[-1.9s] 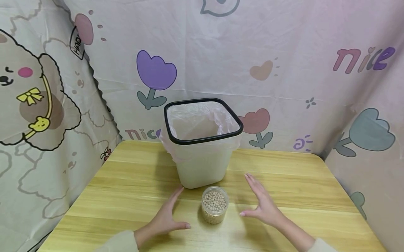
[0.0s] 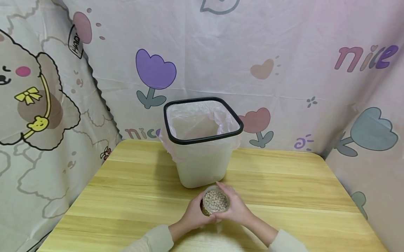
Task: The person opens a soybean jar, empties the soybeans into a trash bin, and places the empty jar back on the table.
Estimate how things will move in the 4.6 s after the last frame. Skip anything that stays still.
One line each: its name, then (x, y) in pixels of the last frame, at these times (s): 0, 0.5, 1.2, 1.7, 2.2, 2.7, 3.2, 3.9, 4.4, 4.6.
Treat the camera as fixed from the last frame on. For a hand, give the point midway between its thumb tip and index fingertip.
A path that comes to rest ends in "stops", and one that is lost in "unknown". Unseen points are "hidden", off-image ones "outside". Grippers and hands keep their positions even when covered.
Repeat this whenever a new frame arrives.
clear plastic jar: (214, 204) (214, 202) (215, 201) (216, 200) (218, 198) (218, 195) (216, 197) (216, 199) stops
clear round plastic lid: (216, 199) (216, 196) (217, 196) (218, 196) (219, 195) (220, 191) (218, 193) (218, 194) stops
soybeans: (215, 202) (216, 199) (217, 198) (217, 198) (218, 196) (220, 192) (217, 195) (216, 197) stops
left hand: (212, 205) (213, 202) (214, 202) (214, 202) (215, 201) (217, 197) (217, 197) (216, 200) (215, 203) (214, 203)
right hand: (210, 201) (209, 197) (208, 198) (209, 198) (211, 198) (211, 193) (210, 196) (215, 197) (219, 198) (221, 195)

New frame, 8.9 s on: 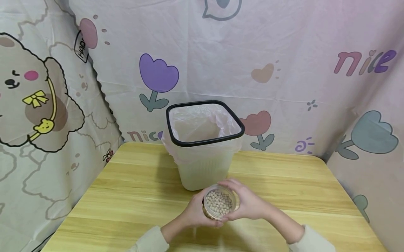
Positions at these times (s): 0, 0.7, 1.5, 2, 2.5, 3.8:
clear plastic jar: (217, 205) (208, 201) (191, 196) (184, 195) (174, 193) (150, 169)
clear round plastic lid: (222, 200) (230, 193) (240, 200) (241, 209) (240, 216) (241, 215)
soybeans: (218, 204) (208, 198) (191, 194) (184, 192) (174, 191) (151, 167)
left hand: (218, 207) (208, 202) (190, 198) (182, 196) (172, 193) (147, 169)
right hand: (216, 203) (225, 196) (235, 203) (237, 212) (237, 219) (241, 189)

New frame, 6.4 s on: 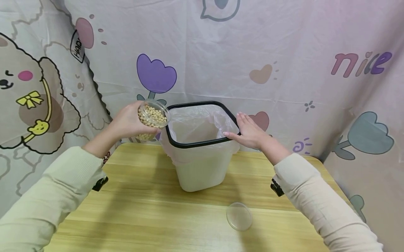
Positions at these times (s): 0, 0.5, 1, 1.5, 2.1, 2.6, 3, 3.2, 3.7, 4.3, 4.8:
clear plastic jar: (150, 120) (156, 118) (158, 118) (160, 117) (164, 117) (166, 116) (167, 117) (170, 116) (174, 115) (181, 118) (187, 115)
soybeans: (152, 118) (158, 116) (163, 116) (165, 116) (170, 117) (173, 119) (176, 121) (179, 124) (183, 127) (190, 133) hidden
left hand: (149, 117) (153, 116) (156, 117) (158, 117) (161, 119) (161, 120) (162, 121) (163, 120) (168, 119) (177, 119) (195, 108)

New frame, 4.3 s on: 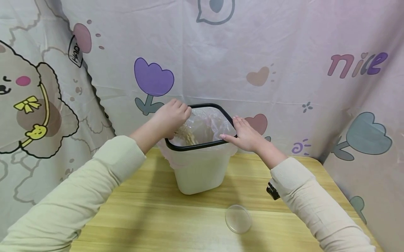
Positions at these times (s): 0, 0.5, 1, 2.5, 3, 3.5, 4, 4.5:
clear plastic jar: (178, 120) (184, 117) (182, 114) (195, 141) (197, 164) (202, 185) (202, 197) (204, 205)
left hand: (174, 122) (191, 111) (189, 110) (193, 140) (196, 167) (201, 187) (201, 200) (203, 208)

